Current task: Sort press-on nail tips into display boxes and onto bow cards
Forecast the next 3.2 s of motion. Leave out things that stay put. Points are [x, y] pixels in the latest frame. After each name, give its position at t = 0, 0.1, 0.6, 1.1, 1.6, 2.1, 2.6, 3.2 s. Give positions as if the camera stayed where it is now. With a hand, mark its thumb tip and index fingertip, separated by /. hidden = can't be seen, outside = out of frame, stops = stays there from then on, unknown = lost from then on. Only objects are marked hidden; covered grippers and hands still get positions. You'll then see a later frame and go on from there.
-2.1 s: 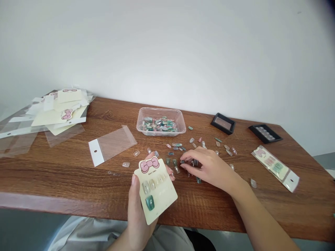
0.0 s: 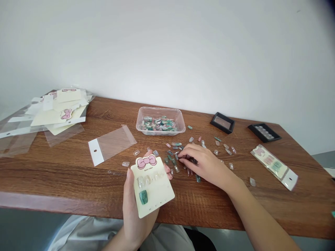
cream bow card with nail tips: [152, 185] [152, 185] [152, 185] [151, 185] [145, 182] [145, 181] [146, 181] [152, 179]
green press-on nail tip: [173, 161] [173, 161] [173, 162] [173, 163] [173, 163] [174, 162] [176, 161] [164, 182]
left hand: [131, 165]/[148, 152] [131, 164]/[148, 152] [130, 164]/[149, 152] [130, 165]/[147, 152] [124, 162]/[141, 150] [125, 162]/[141, 150] [126, 161]/[143, 149] [133, 162]/[149, 150]
right hand: [182, 159]/[181, 160] [182, 157]/[180, 158] [173, 159]/[168, 156] [172, 163]/[173, 166] [173, 165]/[171, 162] [177, 162]/[175, 162] [180, 162]/[177, 161] [169, 183]/[163, 182]

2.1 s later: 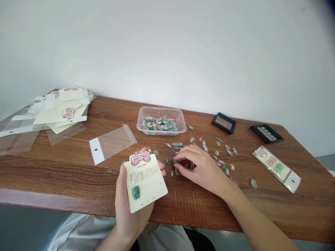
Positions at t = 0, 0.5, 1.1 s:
cream bow card with nail tips: [145, 181] [146, 181] [152, 179]
green press-on nail tip: [175, 162] [177, 161] [165, 182]
left hand: [125, 162]/[142, 150] [127, 161]/[144, 149] [134, 161]/[150, 150]
right hand: [177, 163]/[175, 162] [180, 162]/[178, 161] [169, 183]/[164, 182]

